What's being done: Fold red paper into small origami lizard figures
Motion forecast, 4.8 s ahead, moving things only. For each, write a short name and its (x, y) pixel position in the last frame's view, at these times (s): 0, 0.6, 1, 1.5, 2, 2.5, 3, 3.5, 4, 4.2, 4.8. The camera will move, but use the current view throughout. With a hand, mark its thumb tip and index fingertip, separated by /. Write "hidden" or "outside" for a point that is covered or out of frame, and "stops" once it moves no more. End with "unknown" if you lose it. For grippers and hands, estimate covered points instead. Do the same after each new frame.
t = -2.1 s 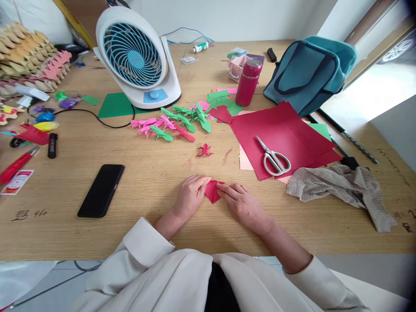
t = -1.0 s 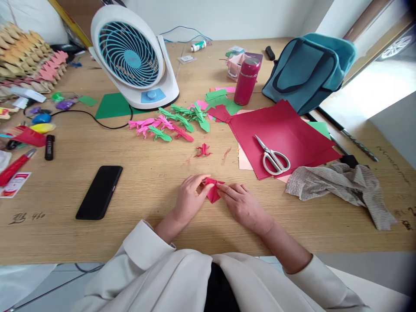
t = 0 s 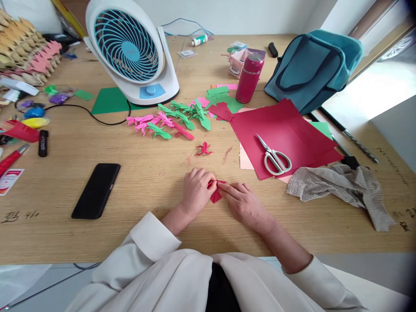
left hand: (213, 181)/(213, 184) (209, 194)/(220, 188) (207, 197)/(219, 190) (207, 198)/(218, 189) (205, 198)/(219, 189) (203, 199)/(219, 190) (202, 199)/(219, 191) (203, 200)/(218, 191) (208, 192)/(221, 185) (208, 193)/(220, 185) (214, 207)/(220, 186)
right hand: (227, 200)/(216, 191) (229, 199)/(218, 189) (230, 199)/(218, 189) (230, 198)/(219, 191) (230, 199)/(219, 190) (231, 207)/(220, 198) (231, 208)/(220, 200) (231, 212)/(216, 200) stops

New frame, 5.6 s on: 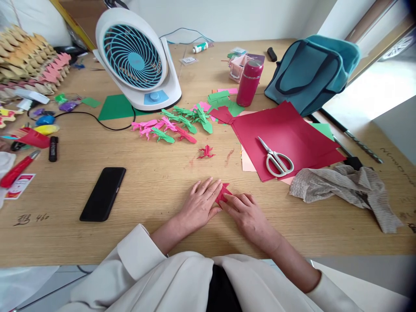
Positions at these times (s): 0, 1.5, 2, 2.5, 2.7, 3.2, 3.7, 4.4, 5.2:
partly folded red origami paper: (223, 193) (223, 194) (220, 195) (207, 193) (206, 188) (211, 185) (214, 182) (219, 177) (216, 182)
left hand: (220, 206)/(223, 186) (220, 186)/(218, 185) (219, 183)/(217, 189) (208, 179)/(203, 186) (206, 175)/(203, 183) (210, 172)/(208, 181) (210, 173)/(208, 181) (215, 175)/(213, 180) (210, 175)/(205, 182)
right hand: (230, 213)/(218, 203) (232, 213)/(218, 205) (235, 213)/(223, 204) (205, 187)/(216, 193) (205, 182)/(215, 187) (212, 179)/(218, 186) (208, 184)/(219, 189) unknown

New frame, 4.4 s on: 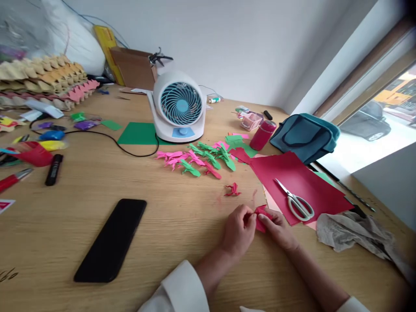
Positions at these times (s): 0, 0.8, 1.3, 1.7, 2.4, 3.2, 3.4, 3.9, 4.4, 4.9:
partly folded red origami paper: (261, 218) (257, 224) (253, 212) (251, 212) (248, 208) (243, 208) (245, 210) (246, 210) (246, 209) (246, 206)
left hand: (254, 215)/(253, 221) (251, 214)/(248, 223) (247, 208)/(244, 217) (244, 208)/(240, 217) (246, 208)/(240, 215) (248, 211)/(241, 205) (251, 213)/(243, 209) (249, 217)/(244, 213) (250, 216)/(245, 214) (252, 216)/(245, 218)

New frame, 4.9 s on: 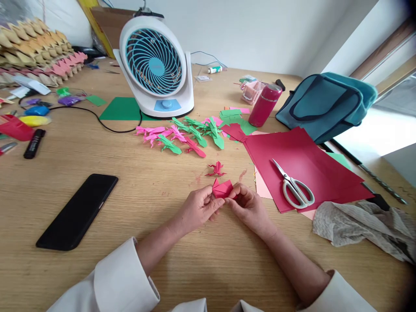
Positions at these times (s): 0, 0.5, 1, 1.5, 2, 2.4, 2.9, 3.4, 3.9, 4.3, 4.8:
partly folded red origami paper: (222, 189) (223, 187) (223, 189) (221, 192) (219, 191) (219, 192) (217, 192) (216, 193) (217, 194) (216, 196) (222, 192)
right hand: (225, 199)/(231, 202) (229, 198)/(233, 189) (229, 198)/(231, 199) (225, 202)/(231, 204) (227, 200)/(231, 201) (227, 198)/(233, 202) (224, 201)/(230, 203) (225, 202)/(231, 203) (226, 200)/(230, 203) (225, 202)/(226, 205) (230, 196)/(230, 200)

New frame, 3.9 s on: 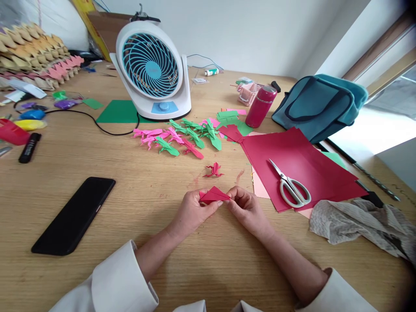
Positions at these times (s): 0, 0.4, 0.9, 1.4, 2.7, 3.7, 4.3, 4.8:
partly folded red origami paper: (214, 195) (214, 196) (219, 192) (221, 193) (223, 189) (219, 191) (218, 192) (216, 191)
left hand: (223, 202)/(221, 201) (220, 203)/(217, 204) (219, 200)/(216, 201) (220, 201)/(220, 198) (217, 195)/(212, 201) (211, 190)/(207, 199) (219, 198)/(219, 195) (219, 199)/(218, 197)
right hand: (224, 201)/(227, 204) (223, 202)/(224, 206) (227, 196)/(227, 201) (222, 200)/(225, 205) (226, 198)/(227, 207) (222, 204)/(224, 212) (223, 202)/(223, 209) (224, 200)/(227, 205)

